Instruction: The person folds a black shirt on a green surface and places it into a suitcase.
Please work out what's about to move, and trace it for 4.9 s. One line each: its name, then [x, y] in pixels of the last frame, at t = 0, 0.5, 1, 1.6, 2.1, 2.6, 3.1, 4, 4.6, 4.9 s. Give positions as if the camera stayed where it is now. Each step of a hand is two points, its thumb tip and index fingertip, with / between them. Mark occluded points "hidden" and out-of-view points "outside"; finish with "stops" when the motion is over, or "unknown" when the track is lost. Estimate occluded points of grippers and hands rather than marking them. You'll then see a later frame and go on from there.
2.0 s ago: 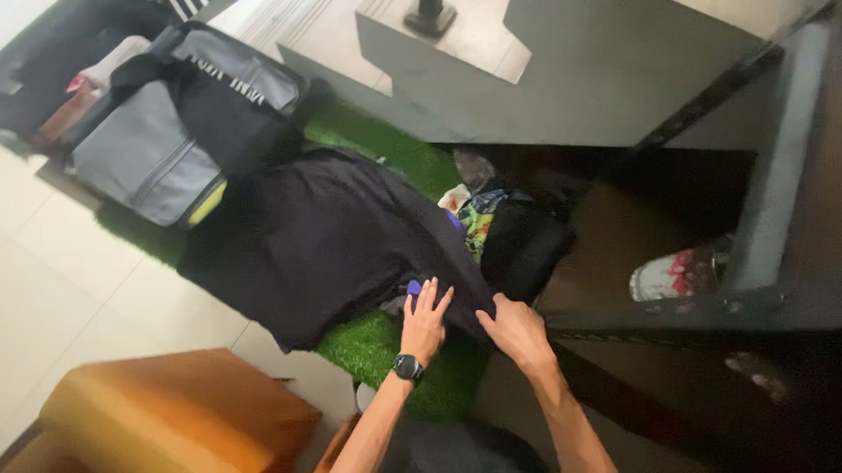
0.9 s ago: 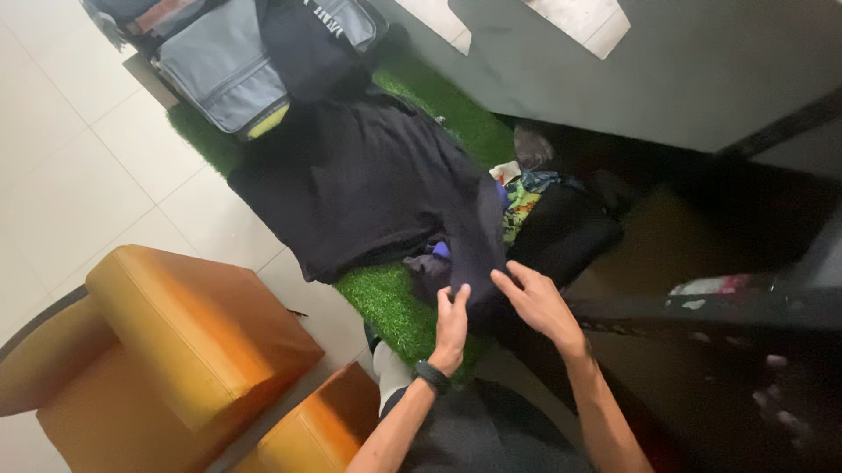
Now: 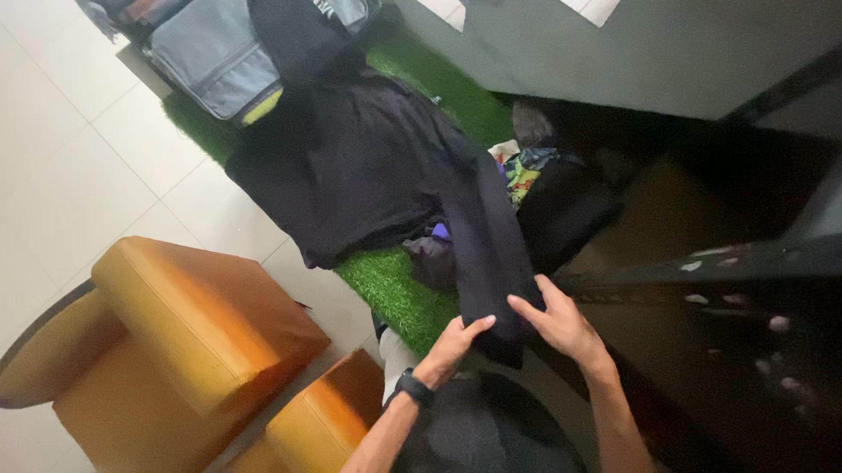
left hand: [489, 319]/[498, 320] [476, 317]/[458, 286] [464, 324]/[481, 306] [440, 302]/[460, 304] [482, 328]/[474, 305] [461, 284]/[479, 289] [472, 323]/[466, 314] [484, 355]/[489, 328] [516, 347]/[509, 339] [407, 267]/[407, 266]
right hand: [516, 302]/[532, 289] [539, 303]/[515, 289] [531, 313]/[514, 291] [504, 280]/[518, 295] [500, 306]/[496, 284] [505, 274]/[517, 281] [534, 300]/[529, 285] [543, 324]/[535, 307] stops

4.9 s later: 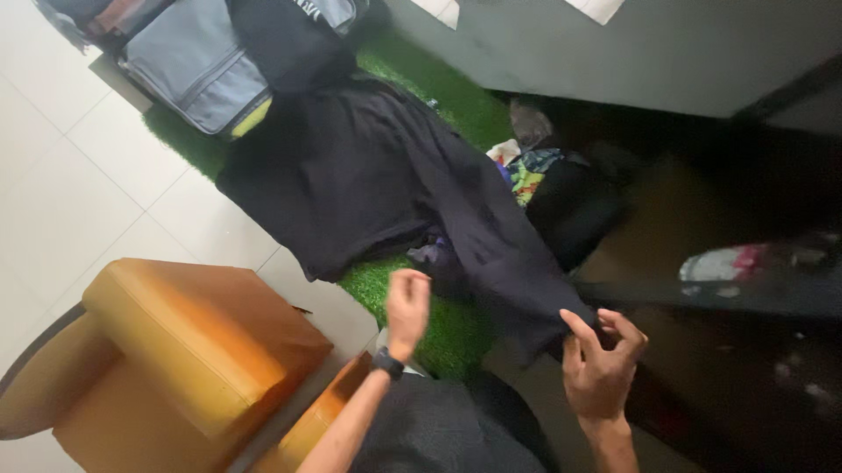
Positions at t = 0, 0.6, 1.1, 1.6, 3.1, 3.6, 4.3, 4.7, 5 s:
left hand: [421, 279]/[421, 277] [367, 268]/[369, 261] [371, 283]/[366, 266] [374, 277]/[374, 259] [363, 337]/[363, 325] [415, 318]/[412, 299] [507, 287]/[503, 270] [488, 271]/[492, 259] [488, 267]/[494, 266]
right hand: [571, 333]/[566, 316] [586, 319]/[572, 309] [587, 314]/[574, 304] [600, 310]/[578, 298] [607, 298]/[588, 292] [569, 312]/[572, 303] [503, 221]/[500, 205] [511, 245]/[526, 256] [517, 222]/[527, 213]

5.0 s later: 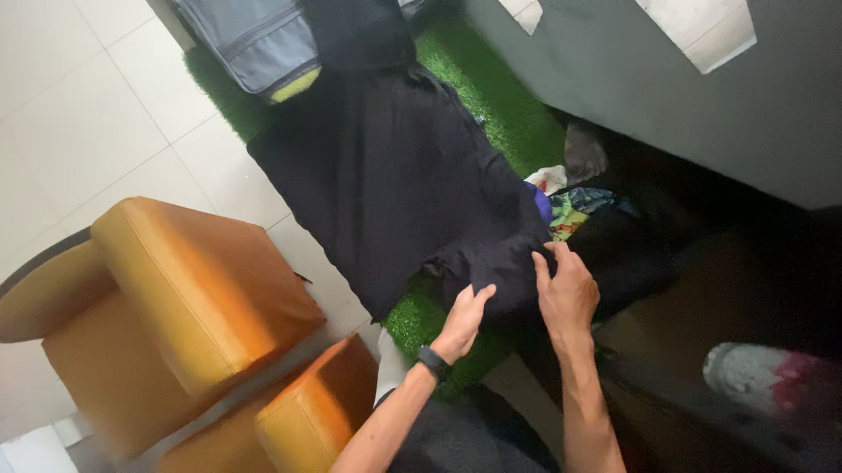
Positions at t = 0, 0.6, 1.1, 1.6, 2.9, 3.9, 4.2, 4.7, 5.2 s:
black long-sleeved shirt with white lettering: [392, 184] [391, 189] [388, 180] [379, 164] [387, 169] [389, 173] [387, 176] [388, 163] [388, 162]
left hand: [493, 289]/[499, 288] [487, 300]/[477, 293] [504, 314]/[499, 270] [470, 244]/[465, 233] [395, 226]/[397, 239] [387, 231]/[377, 232] [387, 227]/[374, 229] [388, 219]/[379, 223] [386, 222]/[381, 224]
right hand: [536, 254]/[549, 247] [534, 309]/[512, 280] [532, 294]/[519, 273] [513, 227]/[510, 203] [508, 178]/[529, 169] [512, 167]/[523, 179] [505, 175]/[519, 176] [446, 171]/[453, 160] [397, 173]/[400, 167]

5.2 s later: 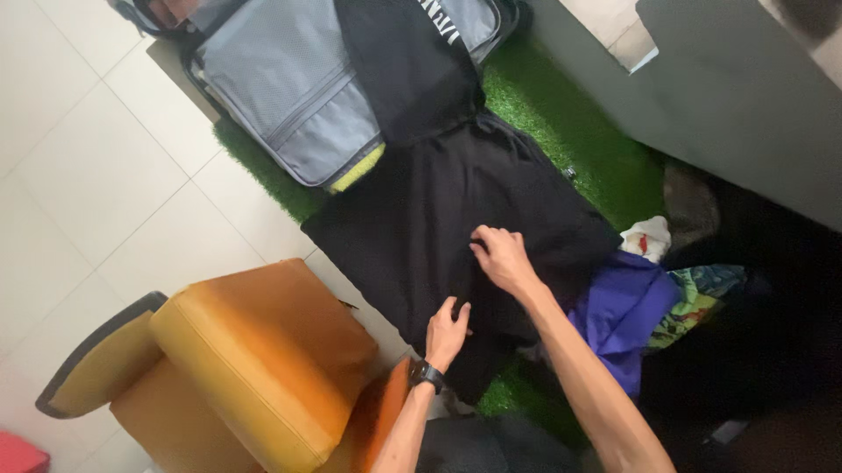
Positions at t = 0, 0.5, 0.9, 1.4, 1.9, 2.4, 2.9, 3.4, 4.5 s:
black long-sleeved shirt with white lettering: [458, 234] [452, 233] [454, 233] [454, 233] [456, 239] [458, 242] [458, 242] [454, 216] [439, 176]
left hand: [466, 304]/[457, 298] [469, 260]/[454, 260] [469, 254]/[447, 237] [386, 265]/[361, 254] [329, 265]/[328, 271] [387, 302]/[400, 299] [341, 256]/[317, 247] [301, 229]/[303, 225] [309, 163]/[307, 162]
right hand: [473, 250]/[475, 242] [527, 249]/[542, 226] [512, 285]/[526, 250] [479, 327]/[484, 288] [465, 365]/[459, 326] [459, 394]/[439, 363] [437, 378]/[434, 355] [382, 257]/[389, 250] [390, 255]/[400, 247]

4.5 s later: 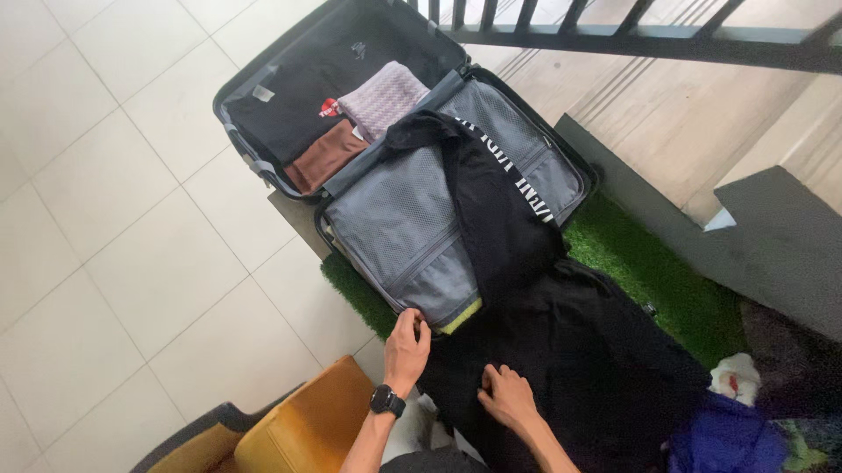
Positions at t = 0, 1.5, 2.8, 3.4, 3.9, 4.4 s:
black long-sleeved shirt with white lettering: [553, 348] [526, 261] [537, 268] [544, 280] stops
left hand: [424, 320]/[420, 318] [397, 96]/[394, 94] [414, 154]/[423, 137] [427, 193]/[430, 182] [422, 172]/[418, 158] [420, 175]/[420, 166]
right hand: [480, 392]/[488, 382] [407, 157]/[414, 147] [458, 143]/[463, 149] [482, 193]/[490, 197] [481, 164]/[493, 149] [455, 151]/[454, 141]

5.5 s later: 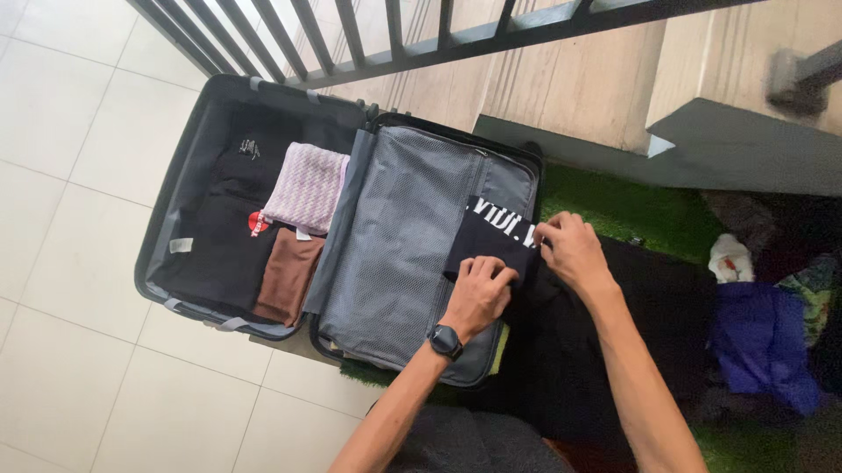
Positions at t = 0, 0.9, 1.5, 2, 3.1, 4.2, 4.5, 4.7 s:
black long-sleeved shirt with white lettering: [618, 315] [614, 323] [618, 343] [655, 368] [618, 333] [603, 334] [604, 331] [611, 329]
left hand: [506, 287]/[513, 276] [488, 267]/[472, 259] [496, 272]/[488, 248] [542, 300]/[533, 287] [556, 392]/[553, 377] [503, 354]/[488, 359] [492, 372]/[472, 379] [489, 380]/[470, 385]
right hand: [543, 247]/[539, 242] [507, 229]/[483, 211] [524, 226]/[515, 212] [592, 252]/[593, 240] [609, 358]/[603, 346] [542, 239]/[553, 241] [547, 231]/[560, 222] [544, 303]/[557, 293]

